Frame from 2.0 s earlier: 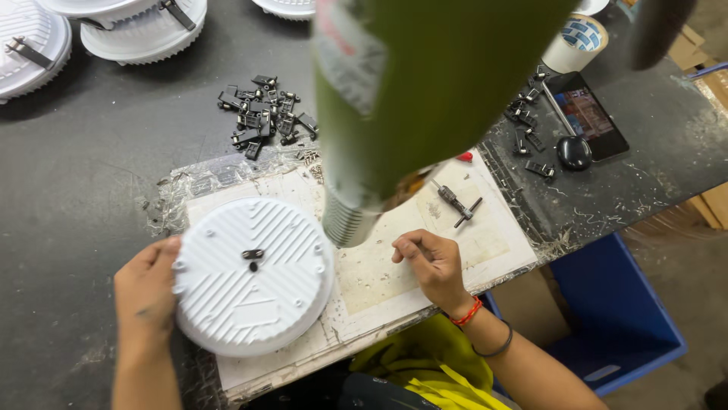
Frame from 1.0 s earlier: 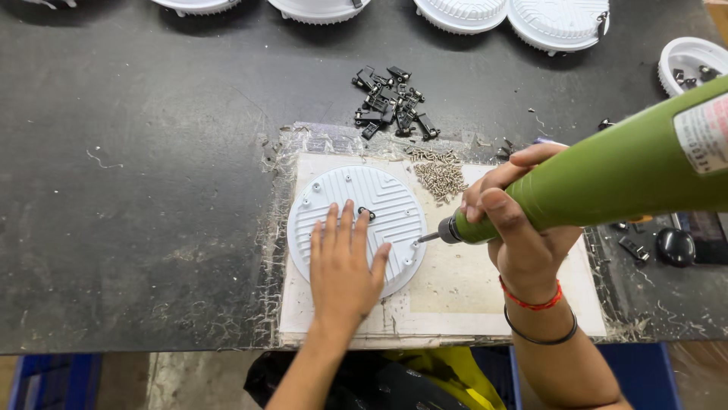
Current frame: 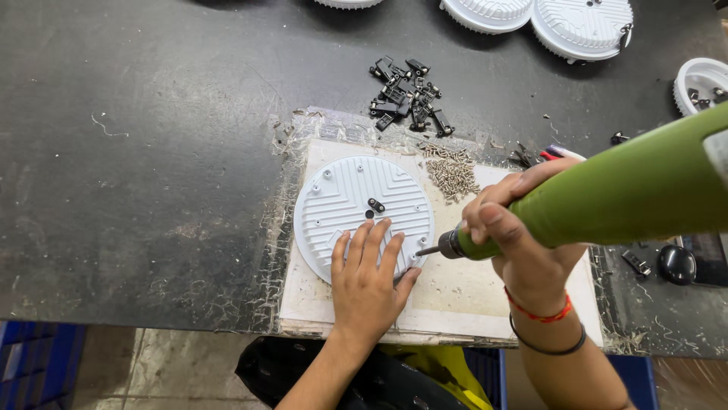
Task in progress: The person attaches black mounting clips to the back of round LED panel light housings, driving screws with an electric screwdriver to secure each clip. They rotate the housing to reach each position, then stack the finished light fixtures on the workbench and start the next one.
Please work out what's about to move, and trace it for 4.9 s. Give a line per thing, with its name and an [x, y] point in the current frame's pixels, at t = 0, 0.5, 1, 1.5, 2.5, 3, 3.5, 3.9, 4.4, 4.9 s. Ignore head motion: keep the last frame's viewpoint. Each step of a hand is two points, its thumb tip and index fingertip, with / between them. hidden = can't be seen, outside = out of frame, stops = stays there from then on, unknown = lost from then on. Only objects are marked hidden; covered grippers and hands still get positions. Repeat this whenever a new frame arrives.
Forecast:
green electric screwdriver: [603, 196] [575, 213] [578, 181] outside stops
black mounting clip: hidden hidden hidden hidden [401, 276] [415, 287] [406, 286] [407, 287] [407, 292] [409, 309]
left hand: [416, 270]/[399, 236] [418, 271]/[401, 236] [409, 269]/[406, 250] [375, 108]/[375, 97] [395, 281]/[397, 263] [407, 289]/[402, 273] [384, 272]/[387, 260] [397, 295]/[398, 284] [395, 294]/[393, 295] [405, 294]/[401, 296]
right hand: [492, 204]/[524, 192] [504, 206]/[534, 190] [498, 207]/[522, 185] [612, 265]/[600, 208] [401, 294]/[405, 283] [426, 292]/[420, 284] [425, 289]/[418, 285] [423, 291]/[418, 281] [422, 292]/[416, 284] [419, 318]/[417, 315]

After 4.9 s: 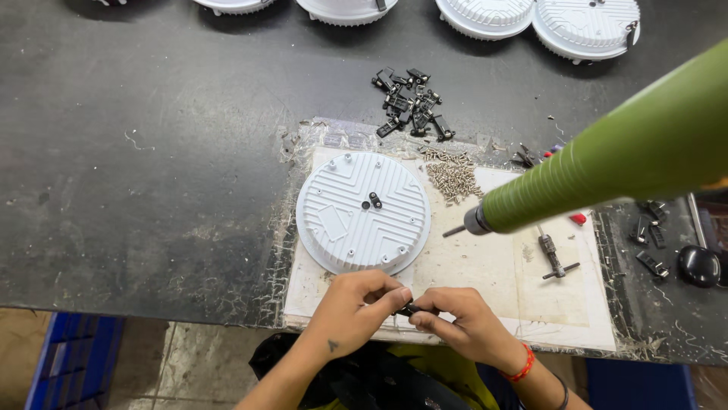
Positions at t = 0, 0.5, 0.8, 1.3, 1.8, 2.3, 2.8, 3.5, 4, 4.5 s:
green electric screwdriver: [609, 157] [609, 157] [609, 157] [609, 157] [609, 157] [609, 157] [609, 157] [609, 157] [609, 157] [570, 211]
black mounting clip: [408, 307] [409, 316] [411, 333] [398, 263] [400, 260] [401, 265] [405, 261] [412, 251] [407, 260] [409, 258]
left hand: [402, 292]/[400, 295] [400, 305]/[409, 312] [402, 341]/[401, 337] [388, 253]/[376, 239] [395, 258]/[387, 259] [399, 261]/[392, 261] [402, 259]/[390, 261] [410, 255]/[399, 254] [405, 258]/[394, 261] [407, 260]/[396, 262]
right hand: [419, 318]/[418, 315] [418, 329]/[421, 325] [415, 335]/[416, 331] [391, 273]/[405, 272] [483, 232]/[479, 224] [486, 225]/[483, 213] [416, 256]/[416, 246] [427, 258]/[417, 243] [542, 239]/[566, 215] [525, 192]/[561, 169]

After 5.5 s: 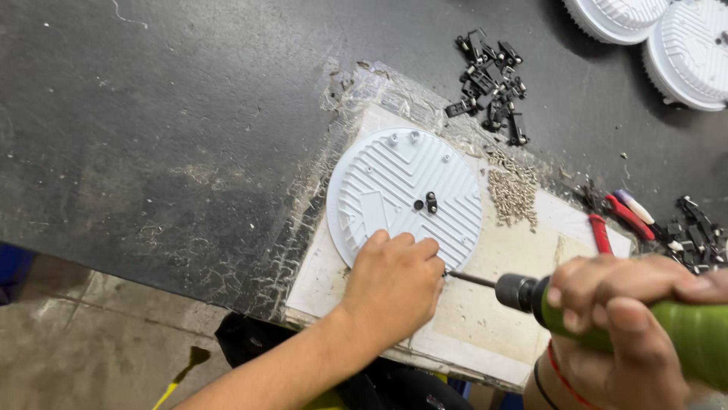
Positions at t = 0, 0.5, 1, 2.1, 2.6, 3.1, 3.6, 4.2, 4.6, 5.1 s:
green electric screwdriver: [637, 325] [630, 314] [722, 309] outside outside outside outside outside [686, 335] [677, 331]
black mounting clip: [444, 274] [435, 274] [426, 274] [432, 264] [426, 272] [423, 276] [427, 278] stops
left hand: [436, 284]/[428, 283] [430, 282]/[426, 286] [426, 290]/[408, 220] [431, 279]/[413, 211] [423, 288]/[406, 217] [421, 290]/[409, 221] [424, 290]/[411, 221] stops
right hand: [632, 312]/[675, 294] [614, 305]/[674, 265] outside/[715, 267] [491, 216]/[493, 200] [492, 223]/[495, 220] [439, 304]/[442, 293] [432, 280]/[432, 272] [703, 355]/outside [692, 305]/outside [649, 294]/[711, 277]

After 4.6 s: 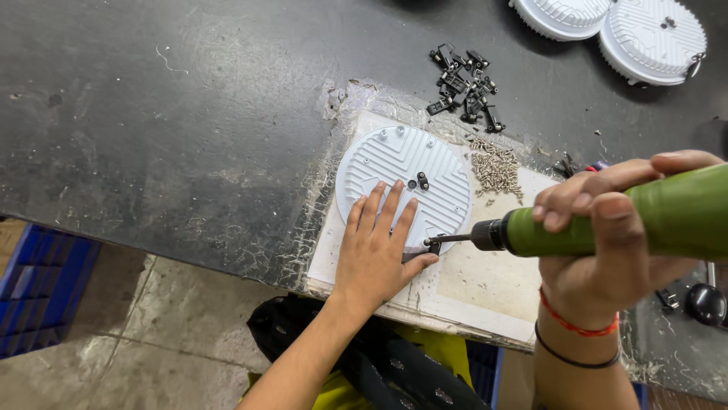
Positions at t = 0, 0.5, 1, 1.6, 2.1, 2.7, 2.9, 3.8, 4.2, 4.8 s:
green electric screwdriver: [620, 222] [610, 218] [601, 222] [585, 227] [655, 224] [652, 208] [644, 213] [636, 224] [625, 220] [637, 208]
left hand: [435, 259]/[411, 200] [434, 260]/[411, 201] [421, 252]/[406, 195] [375, 232]/[378, 199] [394, 231]/[395, 211] [433, 249]/[428, 227] [433, 249]/[428, 228] [432, 251]/[427, 228] [433, 251]/[425, 216] [431, 254]/[425, 215]
right hand: [614, 192]/[652, 173] [582, 191]/[627, 172] [541, 191]/[599, 172] [538, 208]/[590, 164] outside/[722, 166] outside/[634, 191] outside/[637, 195] outside/[630, 206] outside/[609, 205] outside/[624, 192]

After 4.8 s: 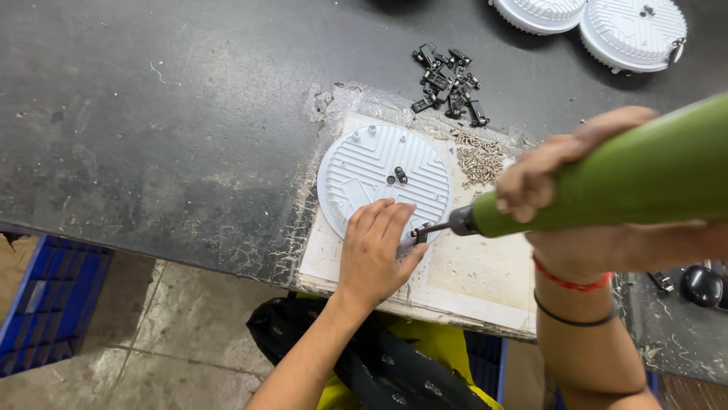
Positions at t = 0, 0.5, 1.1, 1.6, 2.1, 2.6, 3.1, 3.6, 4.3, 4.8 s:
green electric screwdriver: [603, 182] [610, 190] [576, 190] [556, 183] [543, 184] [529, 193] [518, 182] [508, 170] [527, 181] [552, 210]
black mounting clip: [420, 235] [419, 233] [421, 232] [422, 229] [420, 229] [420, 227] [420, 228] [420, 226] [423, 230] [304, 214]
left hand: [422, 246]/[412, 208] [421, 245]/[415, 220] [423, 245]/[416, 221] [424, 246]/[417, 221] [425, 246]/[418, 221] [425, 245]/[418, 222] [426, 245]/[419, 223] [426, 245]/[419, 223] [432, 236]/[418, 224] [323, 210]/[313, 202]
right hand: outside/[589, 167] outside/[605, 168] [724, 293]/[617, 181] [711, 291]/[638, 197] [688, 250]/[638, 193] [662, 264]/[658, 279] [660, 268]/[653, 268] [639, 250]/[632, 238] [549, 158]/[537, 147] [520, 169]/[529, 171]

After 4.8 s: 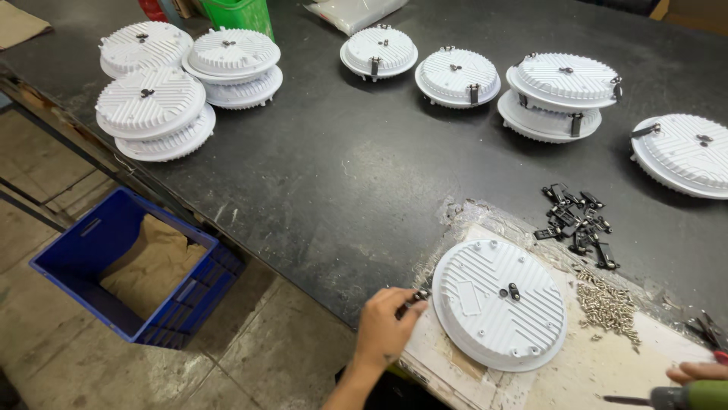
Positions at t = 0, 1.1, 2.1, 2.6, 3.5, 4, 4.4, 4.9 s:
round white LED panel housing: [499, 304] [473, 299] [488, 307] [491, 301] [494, 308] stops
green electric screwdriver: [696, 397] outside stops
black mounting clip: [411, 302] [396, 280] stops
metal T-handle tap wrench: hidden outside [543, 373] [538, 362] [566, 389] [553, 359] [540, 369] [530, 366]
left hand: [426, 304]/[418, 294] [481, 366]/[478, 346] [499, 379]/[494, 360] [522, 373]/[519, 342] [595, 359]/[596, 379] [574, 397]/[563, 391] [556, 395]/[550, 391] [550, 408]/[543, 393]
right hand: [655, 332]/[670, 340] outside [534, 372]/[544, 370] [542, 361]/[548, 342] outside/[570, 368] [561, 389]/[558, 338] [549, 371]/[546, 345] [548, 381]/[556, 365]

